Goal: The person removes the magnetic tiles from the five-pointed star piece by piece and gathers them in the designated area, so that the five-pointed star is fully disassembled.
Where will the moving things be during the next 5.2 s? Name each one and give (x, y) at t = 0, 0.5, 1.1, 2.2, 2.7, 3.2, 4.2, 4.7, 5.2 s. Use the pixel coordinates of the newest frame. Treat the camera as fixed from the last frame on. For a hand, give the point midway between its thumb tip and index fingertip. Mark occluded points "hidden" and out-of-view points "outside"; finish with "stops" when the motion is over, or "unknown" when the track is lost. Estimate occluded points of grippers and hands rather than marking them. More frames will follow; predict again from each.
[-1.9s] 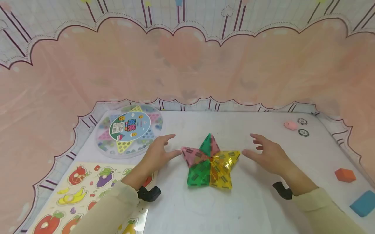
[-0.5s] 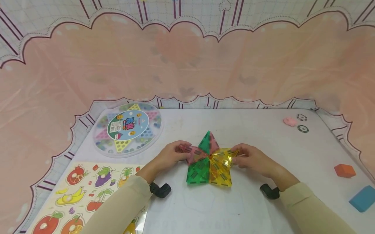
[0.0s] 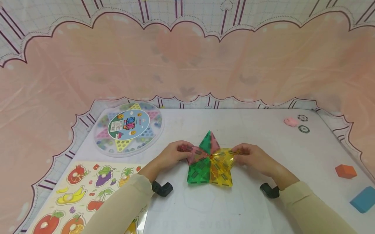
yellow triangular magnetic tile: (227, 158) (230, 159) (245, 160) (272, 149) (284, 146) (285, 144) (288, 141) stops
right hand: (228, 155) (230, 156) (246, 156) (276, 143) (282, 138) (280, 141) (271, 140) (232, 150) (216, 153)

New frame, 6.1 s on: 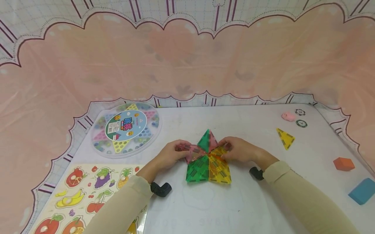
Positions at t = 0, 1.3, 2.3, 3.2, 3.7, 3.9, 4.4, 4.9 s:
yellow triangular magnetic tile: (220, 151) (222, 151) (223, 151) (232, 149) (237, 148) (240, 148) (246, 153) (244, 154)
right hand: (215, 152) (218, 154) (218, 153) (225, 142) (234, 141) (238, 143) (249, 148) (239, 154)

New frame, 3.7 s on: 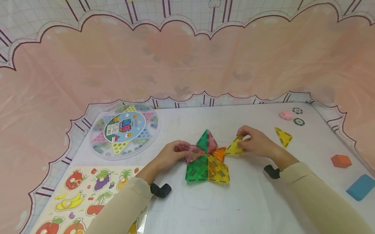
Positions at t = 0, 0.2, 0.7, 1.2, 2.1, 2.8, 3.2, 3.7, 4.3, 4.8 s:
yellow triangular magnetic tile: (236, 148) (239, 147) (244, 152) (243, 153) (265, 135) (267, 136) stops
right hand: (232, 141) (236, 142) (247, 147) (238, 153) (259, 136) (264, 137) (264, 137) (265, 134) (240, 145) (221, 166)

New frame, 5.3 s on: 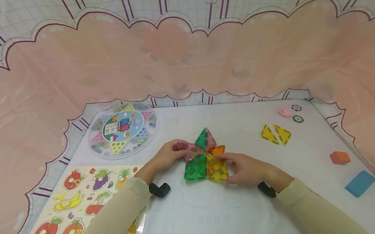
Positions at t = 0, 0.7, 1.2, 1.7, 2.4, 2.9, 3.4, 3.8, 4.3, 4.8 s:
yellow triangular magnetic tile: (221, 166) (222, 167) (221, 169) (221, 168) (221, 169) (229, 170) (237, 169) (257, 163) (284, 158) (291, 153)
right hand: (215, 169) (217, 168) (217, 171) (216, 171) (215, 170) (224, 169) (233, 169) (252, 163) (279, 157) (286, 152)

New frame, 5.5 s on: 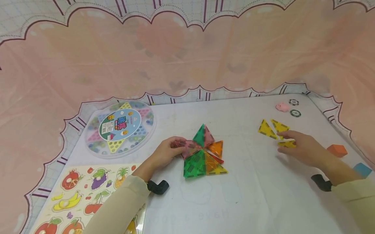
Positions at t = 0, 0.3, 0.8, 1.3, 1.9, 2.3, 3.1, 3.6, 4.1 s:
yellow triangular magnetic tile: (213, 167) (213, 167) (213, 167) (213, 168) (212, 167) (212, 167) (214, 168) (215, 172) (224, 166)
right hand: (272, 142) (243, 152) (218, 168) (214, 170) (210, 170) (210, 170) (211, 168) (214, 169) (223, 166)

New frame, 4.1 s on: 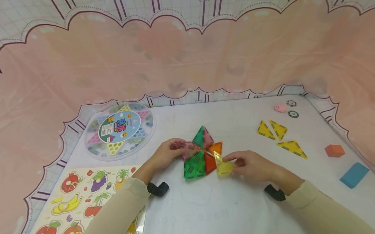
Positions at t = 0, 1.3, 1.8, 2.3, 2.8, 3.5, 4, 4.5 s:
yellow triangular magnetic tile: (223, 167) (282, 160) (282, 160) (282, 157) (285, 156) (288, 161) stops
right hand: (223, 167) (279, 161) (282, 161) (273, 159) (277, 158) (262, 145) (228, 154) (218, 158)

